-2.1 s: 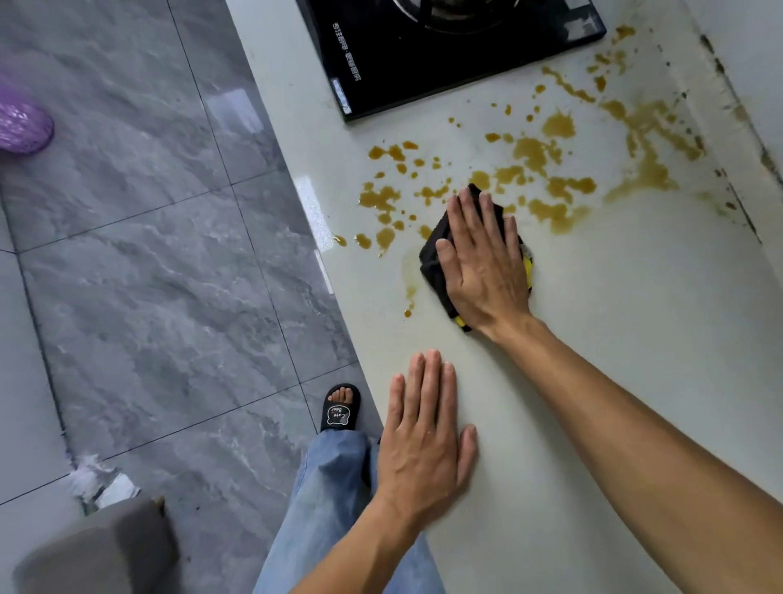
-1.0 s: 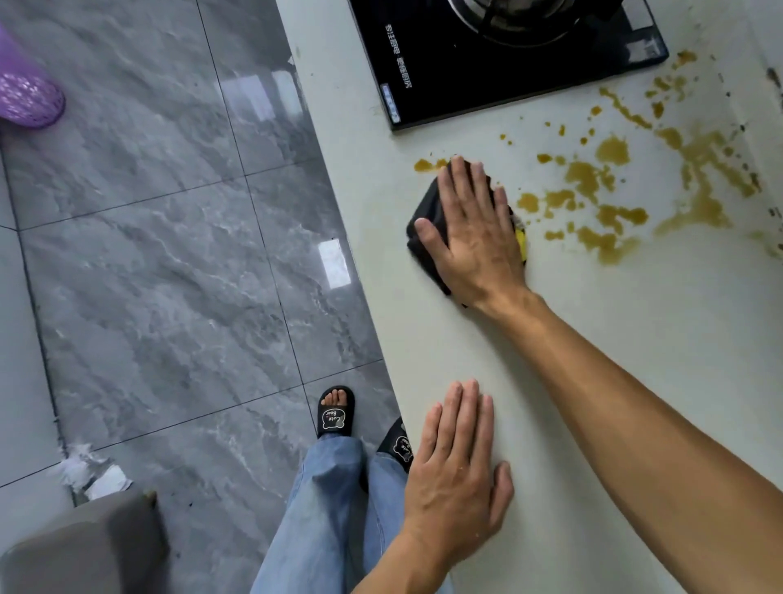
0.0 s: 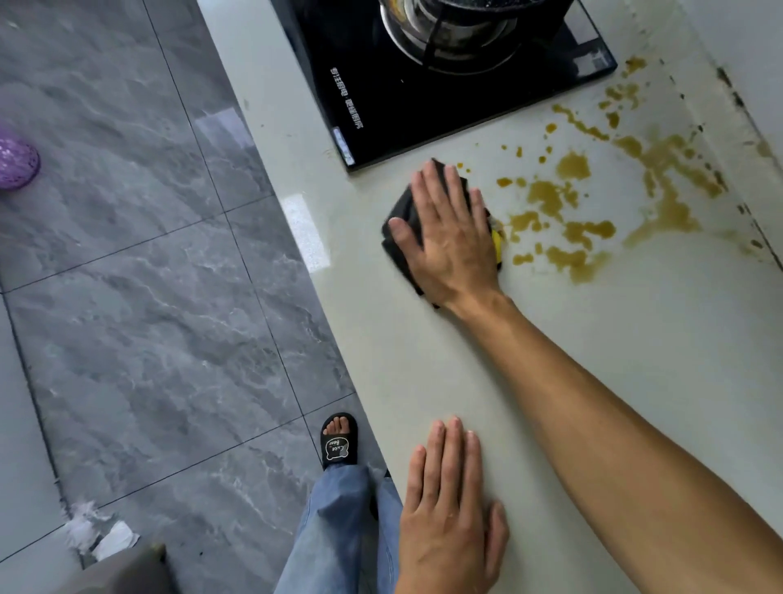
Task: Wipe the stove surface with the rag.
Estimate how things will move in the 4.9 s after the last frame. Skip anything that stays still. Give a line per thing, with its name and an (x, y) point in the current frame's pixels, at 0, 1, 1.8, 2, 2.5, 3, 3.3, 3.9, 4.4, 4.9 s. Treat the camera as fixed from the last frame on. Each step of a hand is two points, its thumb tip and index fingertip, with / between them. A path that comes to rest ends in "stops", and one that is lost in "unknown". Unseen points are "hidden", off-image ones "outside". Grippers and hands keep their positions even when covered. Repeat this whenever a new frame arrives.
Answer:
black and yellow rag: (440, 233) (617, 290) (527, 236) (553, 191) (526, 195) (493, 211) (493, 220) (517, 139) (492, 206) (550, 175)
left hand: (488, 500)/(460, 435) (447, 308)/(440, 251) (444, 306)/(439, 251) (444, 306)/(439, 251) (445, 310)/(438, 253) stops
right hand: (401, 220)/(426, 173) (599, 257)/(636, 234) (488, 222)/(512, 178) (528, 159)/(570, 134) (495, 169)/(530, 150) (487, 193)/(535, 162) (496, 191)/(539, 179) (515, 167)/(521, 145) (463, 224)/(453, 182) (518, 165)/(546, 137)

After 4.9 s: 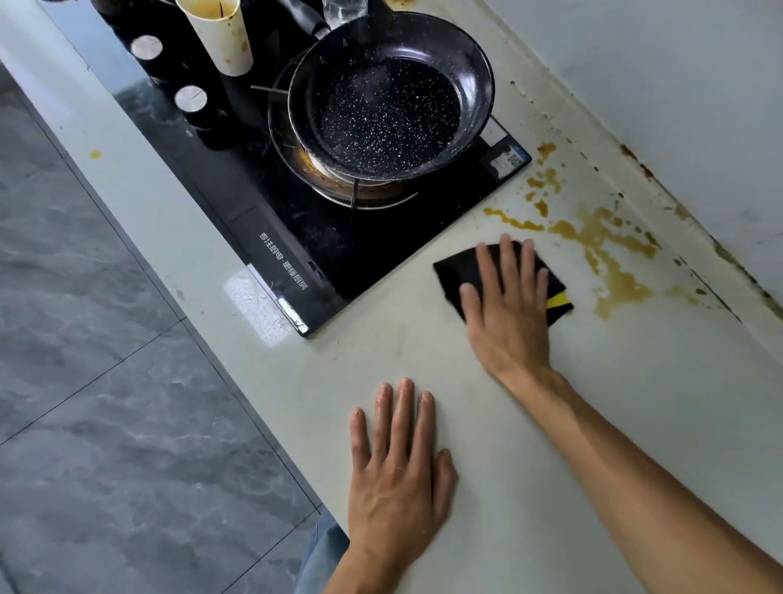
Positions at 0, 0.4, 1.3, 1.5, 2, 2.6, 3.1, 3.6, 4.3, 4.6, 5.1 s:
black and yellow rag: (502, 285) (531, 259) (636, 327) (650, 293) (712, 330) (693, 328) (626, 269) (609, 247) (596, 225) (578, 191) (575, 184)
left hand: (436, 448)/(415, 395) (437, 450)/(417, 395) (474, 351)/(470, 299) stops
right hand: (469, 284)/(487, 245) (504, 254)/(525, 218) (613, 317)/(627, 285) (632, 273)/(654, 256) (698, 314)/(715, 296) (677, 323)/(680, 292) (604, 263)/(607, 230) (582, 237)/(605, 208) (570, 211)/(601, 187) (552, 176)/(574, 149) (553, 165)/(568, 143)

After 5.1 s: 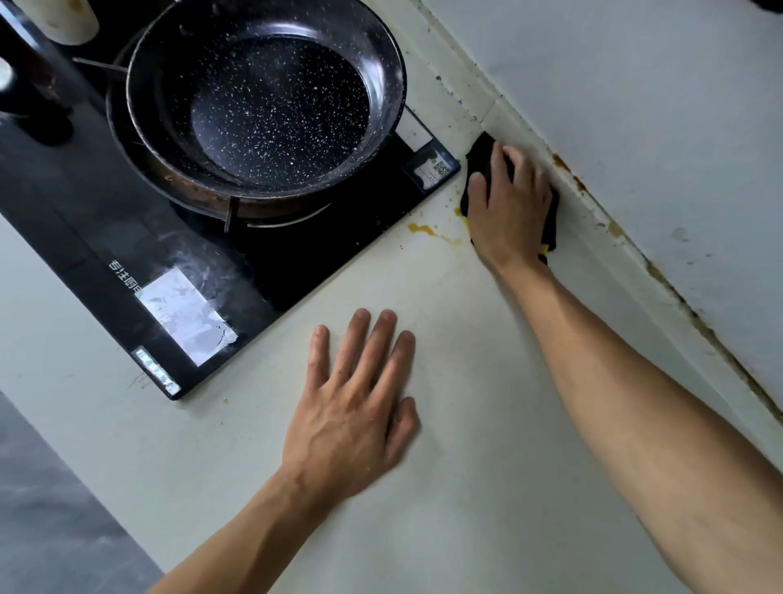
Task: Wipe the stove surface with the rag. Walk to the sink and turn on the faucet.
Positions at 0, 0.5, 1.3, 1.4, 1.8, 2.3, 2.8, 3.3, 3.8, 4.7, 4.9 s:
black and yellow rag: (508, 196) (517, 228) (476, 276) (518, 258) (562, 272) (501, 261) (460, 425) outside outside outside (0, 528)
left hand: (402, 395)/(397, 334) (402, 395)/(397, 333) (401, 393)/(395, 333) (400, 394)/(395, 333) (399, 395)/(396, 334) (404, 396)/(397, 334) (348, 483)/(361, 440) outside outside outside outside
right hand: (484, 175)/(499, 150) (486, 208)/(507, 173) (443, 276)/(437, 230) (485, 251)/(491, 207) (538, 253)/(568, 226) (466, 247)/(471, 216) (465, 405)/(452, 384) outside outside outside outside

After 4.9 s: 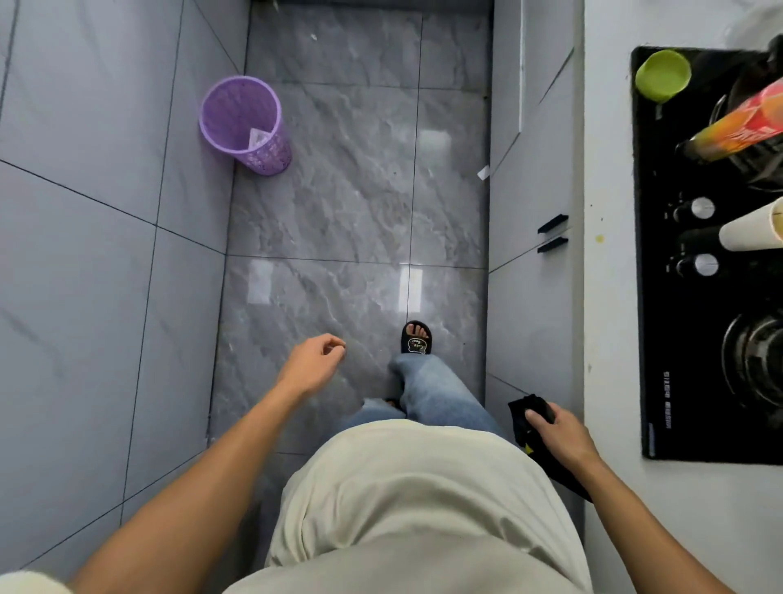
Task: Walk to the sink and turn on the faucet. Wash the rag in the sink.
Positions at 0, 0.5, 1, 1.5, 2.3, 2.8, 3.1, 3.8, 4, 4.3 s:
black and yellow rag: (541, 438) (476, 216) (478, 170) (484, 57) outside outside outside outside outside outside
left hand: (340, 350)/(347, 352) (295, 320)/(303, 328) (290, 130)/(298, 137) (297, 33)/(306, 44) outside outside outside outside outside outside
right hand: (529, 414)/(529, 414) (463, 199)/(463, 205) (467, 152)/(467, 161) (473, 42)/(475, 55) outside outside outside outside outside outside

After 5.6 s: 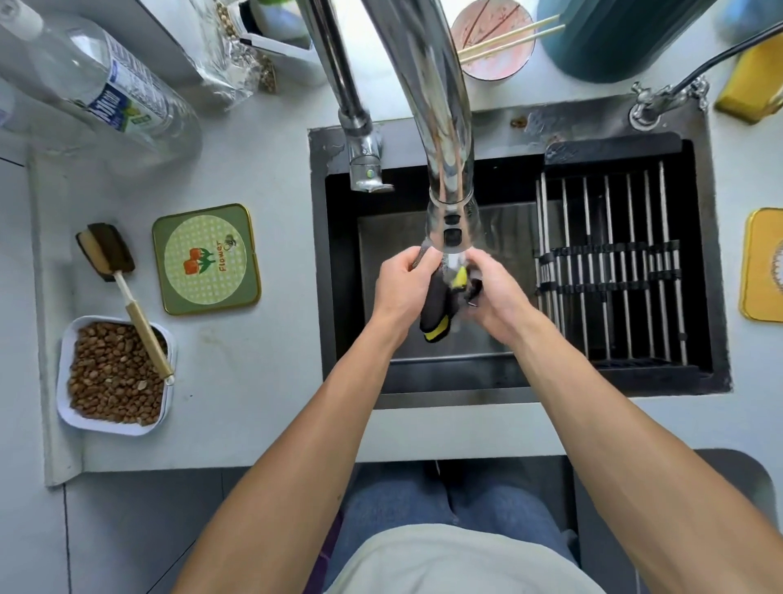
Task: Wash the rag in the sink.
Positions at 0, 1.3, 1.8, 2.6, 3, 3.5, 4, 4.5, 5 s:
black and yellow rag: (448, 298) (462, 290) (462, 297) (444, 291) (446, 270) (450, 283) (443, 293) (445, 288) (452, 289)
left hand: (435, 252)/(435, 272) (470, 235)/(466, 257) (478, 233)/(473, 253) (454, 255)/(446, 259) (472, 300)/(472, 270) (430, 250)/(442, 260) (422, 256)/(432, 272) (421, 250)/(427, 263) (433, 258)/(439, 270)
right hand: (460, 255)/(442, 263) (475, 232)/(459, 246) (476, 239)/(467, 242) (478, 265)/(472, 255) (461, 244)/(445, 256) (462, 251)/(446, 258) (448, 242)/(430, 260) (463, 236)/(436, 249) (464, 240)/(446, 257)

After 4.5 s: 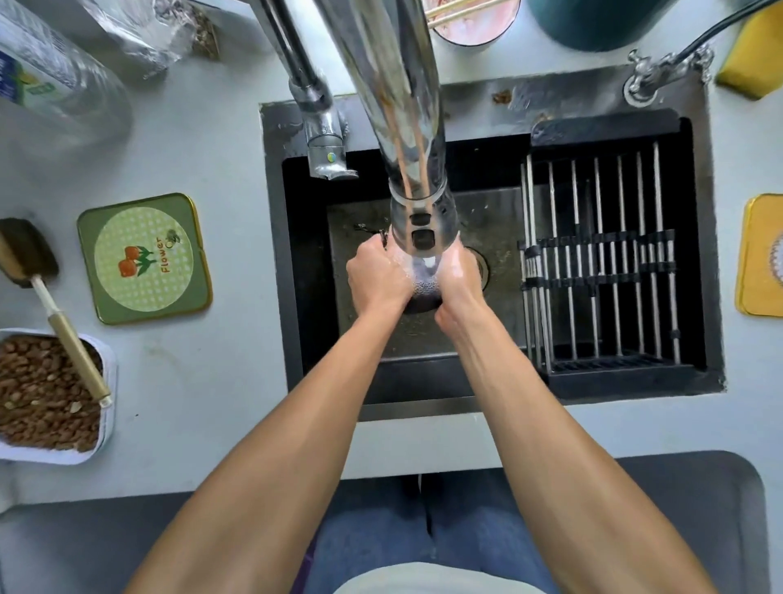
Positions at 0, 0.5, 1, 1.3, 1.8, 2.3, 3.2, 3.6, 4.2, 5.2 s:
black and yellow rag: (422, 287) (430, 288) (425, 292) (427, 272) (430, 276) (450, 272) (441, 268) (439, 274) (435, 276) (431, 310)
left hand: (394, 244)/(401, 260) (408, 253)/(415, 266) (394, 249)/(395, 277) (419, 263)/(428, 271) (402, 299)/(406, 290) (415, 262)/(438, 268) (414, 255)/(417, 256) (418, 278)/(408, 266) (416, 288)/(412, 280) (412, 243)/(416, 276)
right hand: (441, 229)/(411, 243) (443, 233)/(422, 252) (456, 238)/(425, 260) (435, 260)/(425, 264) (461, 265)/(473, 256) (458, 265)/(448, 254) (471, 273)/(464, 241) (461, 273)/(476, 256) (482, 285)/(457, 273) (430, 257)/(413, 274)

